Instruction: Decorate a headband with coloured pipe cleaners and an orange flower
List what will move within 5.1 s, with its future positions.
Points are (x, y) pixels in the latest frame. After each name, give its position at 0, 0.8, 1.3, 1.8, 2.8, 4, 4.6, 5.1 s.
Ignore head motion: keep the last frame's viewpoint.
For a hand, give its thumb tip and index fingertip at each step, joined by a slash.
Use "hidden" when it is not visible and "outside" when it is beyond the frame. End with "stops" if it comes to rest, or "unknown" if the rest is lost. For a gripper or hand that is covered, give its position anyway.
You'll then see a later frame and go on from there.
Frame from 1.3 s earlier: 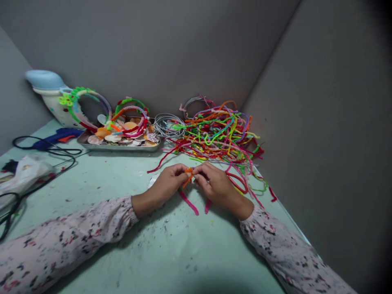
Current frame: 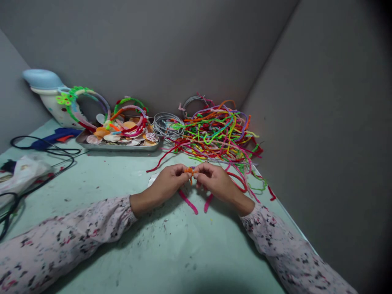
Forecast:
left hand: (191, 176)/(191, 179) (190, 178)/(185, 184) (191, 173)/(192, 177) (192, 179)/(186, 187) (195, 172)/(188, 182) (190, 169)/(189, 174) stops
right hand: (194, 175)/(194, 176) (198, 182)/(190, 179) (194, 174)/(195, 179) (199, 181)/(194, 183) (195, 171)/(196, 177) (190, 180)/(188, 182) (195, 179)/(193, 181) (197, 172)/(195, 173)

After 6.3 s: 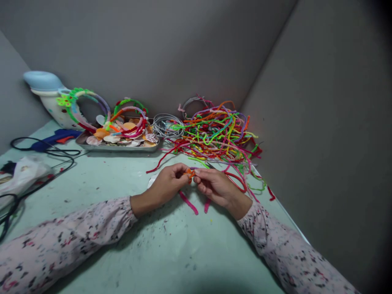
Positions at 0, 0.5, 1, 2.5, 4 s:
orange pipe cleaner flower: (190, 174) (193, 173) (189, 171) (192, 179) (185, 188)
left hand: (190, 177)/(192, 177) (194, 174)/(194, 176) (191, 175)/(190, 176) (193, 178)/(191, 183) (186, 186)/(183, 190)
right hand: (195, 173)/(196, 176) (195, 168)/(196, 175) (194, 169)/(194, 176) (198, 181)/(195, 180) (196, 190)/(186, 191)

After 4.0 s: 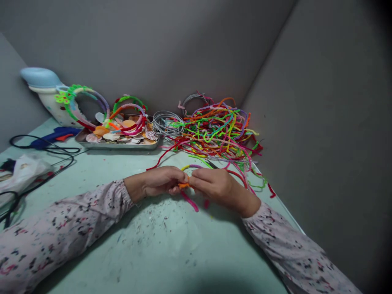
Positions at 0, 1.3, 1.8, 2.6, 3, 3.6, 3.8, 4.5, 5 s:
orange pipe cleaner flower: (184, 185) (190, 178) (192, 176) (190, 164) (189, 167) (192, 166) (192, 166) (194, 163) (190, 165)
left hand: (186, 183)/(183, 187) (192, 178)/(185, 183) (190, 178)/(190, 182) (192, 171)/(191, 171) (187, 171)/(187, 172) (191, 172)/(191, 173) (190, 172)/(189, 174) (192, 170)/(191, 171) (190, 169)/(189, 171)
right hand: (196, 187)/(186, 187) (197, 179)/(194, 179) (195, 173)/(196, 179) (194, 165)/(195, 171) (193, 170)/(191, 167) (195, 169)/(193, 168) (194, 169)/(192, 168) (194, 168)/(194, 168) (193, 171)/(192, 171)

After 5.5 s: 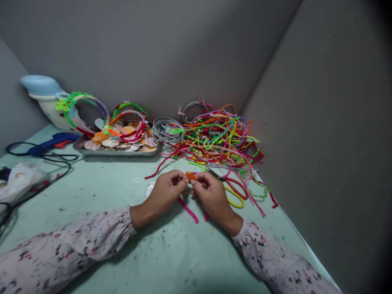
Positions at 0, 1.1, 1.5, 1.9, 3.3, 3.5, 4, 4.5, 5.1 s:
orange pipe cleaner flower: (190, 176) (192, 176) (193, 178) (192, 176) (193, 180) (192, 175) (195, 177) (197, 181) (191, 182)
left hand: (188, 181)/(189, 183) (192, 181)/(188, 184) (191, 181)/(190, 183) (192, 179)/(189, 183) (192, 179)/(193, 181) (192, 179)/(191, 182) (195, 182)/(193, 185) (195, 186)/(195, 186) (194, 182)/(194, 179)
right hand: (192, 181)/(192, 181) (192, 180)/(191, 183) (194, 180)/(192, 185) (195, 178)/(193, 179) (195, 179)/(192, 182) (198, 177)/(198, 171) (198, 182)/(197, 184) (200, 178)/(196, 169) (194, 183)/(194, 184)

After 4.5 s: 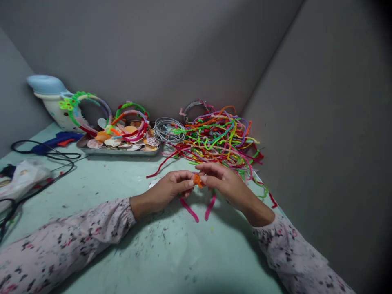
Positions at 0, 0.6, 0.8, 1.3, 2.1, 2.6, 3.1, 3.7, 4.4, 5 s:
left hand: (197, 184)/(196, 185) (195, 180)/(195, 177) (193, 179)/(194, 177) (194, 180)/(194, 180) (196, 186)/(198, 187) (195, 183)/(196, 184) (199, 184)/(198, 185) (198, 185)/(200, 183) (197, 185)/(196, 185) (195, 185)/(197, 185)
right hand: (202, 176)/(197, 168) (195, 182)/(195, 182) (195, 179)/(193, 180) (194, 182)/(195, 183) (197, 179)/(199, 183) (199, 179)/(198, 182) (198, 182)/(196, 181) (198, 185)/(196, 179) (199, 185)/(198, 182) (199, 185)/(195, 178)

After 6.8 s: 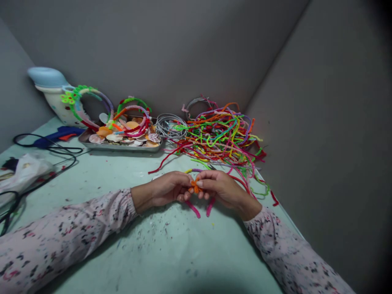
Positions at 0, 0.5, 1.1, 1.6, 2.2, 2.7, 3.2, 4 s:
orange pipe cleaner flower: (195, 186) (197, 185) (199, 178) (200, 177) (199, 179) (197, 185) (201, 176) (198, 177)
left hand: (195, 185)/(196, 189) (198, 185)/(197, 185) (197, 183)/(197, 177) (195, 178)/(199, 177) (199, 177)/(198, 182) (196, 184)/(197, 187) (195, 176)/(195, 173) (192, 176)/(196, 175)
right hand: (196, 184)/(196, 185) (198, 182)/(197, 183) (200, 176)/(198, 176) (201, 174)/(200, 174) (200, 177)/(197, 176) (198, 183)/(198, 180) (202, 174)/(201, 172) (199, 176)/(197, 171)

